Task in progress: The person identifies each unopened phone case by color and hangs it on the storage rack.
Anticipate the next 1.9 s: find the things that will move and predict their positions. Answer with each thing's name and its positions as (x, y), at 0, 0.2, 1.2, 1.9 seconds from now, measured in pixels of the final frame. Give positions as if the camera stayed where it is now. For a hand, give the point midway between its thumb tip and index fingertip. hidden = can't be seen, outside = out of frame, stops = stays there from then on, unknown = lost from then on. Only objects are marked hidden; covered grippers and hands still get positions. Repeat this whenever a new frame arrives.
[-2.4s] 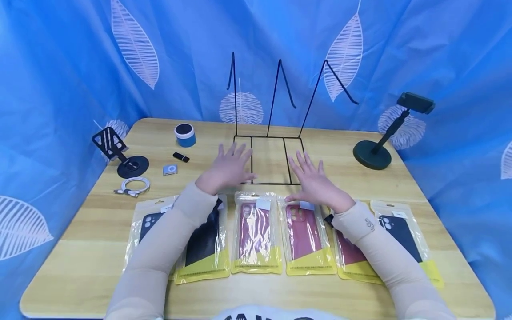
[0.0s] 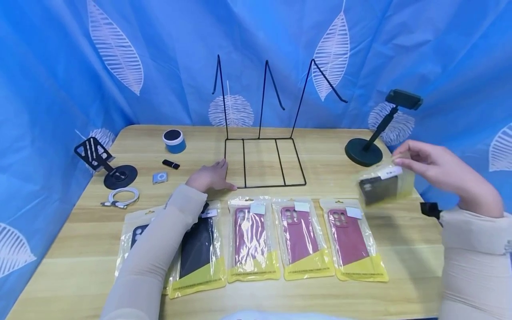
packaged black phone case: (384, 187) (364, 161) (326, 126) (312, 99)
right hand: (398, 160) (385, 131) (351, 89) (337, 63)

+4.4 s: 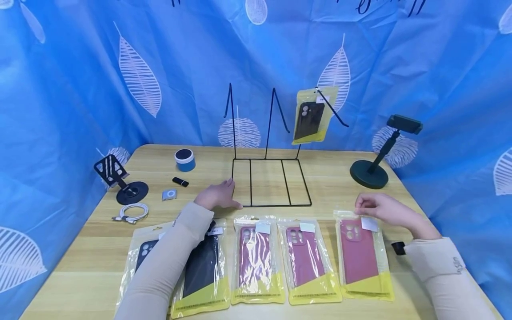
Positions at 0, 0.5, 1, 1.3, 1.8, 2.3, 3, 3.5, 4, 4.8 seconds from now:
packaged pink phone case: (362, 253) (347, 211) (333, 156) (330, 152) (324, 152) (314, 128) (308, 118) (311, 118) (311, 114) (311, 114)
right hand: (358, 213) (357, 181) (358, 121) (355, 119) (344, 118) (332, 97) (326, 88) (340, 90) (318, 184) (313, 217)

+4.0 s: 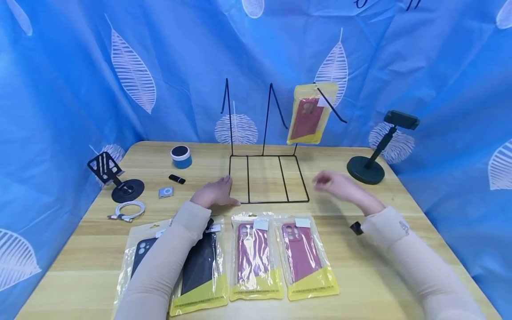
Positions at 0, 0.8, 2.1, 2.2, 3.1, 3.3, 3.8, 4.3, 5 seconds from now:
packaged pink phone case: (304, 256) (302, 254) (282, 159) (280, 156) (269, 117) (268, 115) stops
right hand: (316, 182) (311, 215) (308, 124) (305, 121) (288, 89) (288, 87) (293, 95) (269, 181) (267, 218)

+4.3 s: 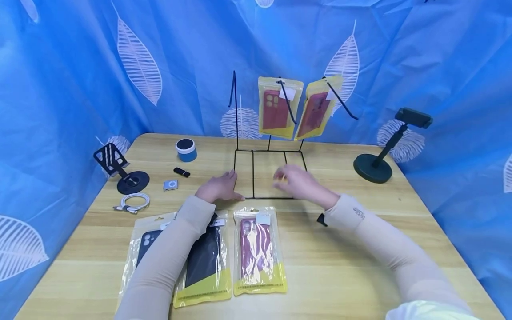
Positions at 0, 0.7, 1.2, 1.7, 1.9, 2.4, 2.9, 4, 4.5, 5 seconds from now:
packaged pink phone case: (258, 250) (258, 250) (259, 247) (265, 228) (272, 218) (288, 166) (290, 155) (278, 116) stops
right hand: (275, 178) (273, 214) (272, 211) (282, 190) (291, 180) (321, 139) (320, 120) (301, 84) (310, 118) (305, 189)

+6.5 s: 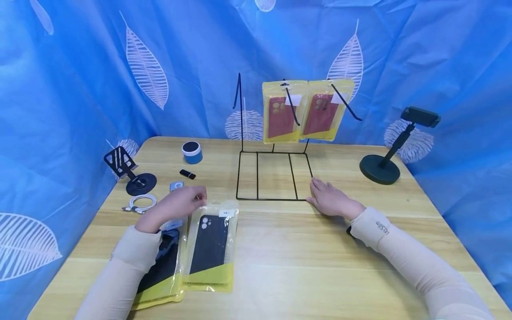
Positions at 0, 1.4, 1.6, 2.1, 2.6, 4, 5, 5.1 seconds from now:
packaged black phone case: (210, 245) (236, 134) (237, 130) (239, 120) (239, 114) (246, 112) stops
packaged black phone case: (162, 264) (162, 264) (162, 264) (162, 264) (162, 264) (162, 264) (209, 188) (219, 170)
left hand: (203, 203) (220, 99) (222, 95) (224, 85) (226, 80) (149, 220) (180, 165) (189, 147)

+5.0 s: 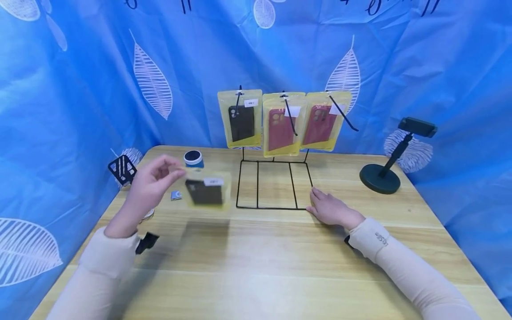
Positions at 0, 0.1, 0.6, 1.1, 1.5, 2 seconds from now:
packaged black phone case: (206, 190) (215, 171) (233, 154) (234, 151) (236, 144) (240, 129)
left hand: (181, 171) (189, 153) (213, 114) (218, 114) (222, 108) (225, 97)

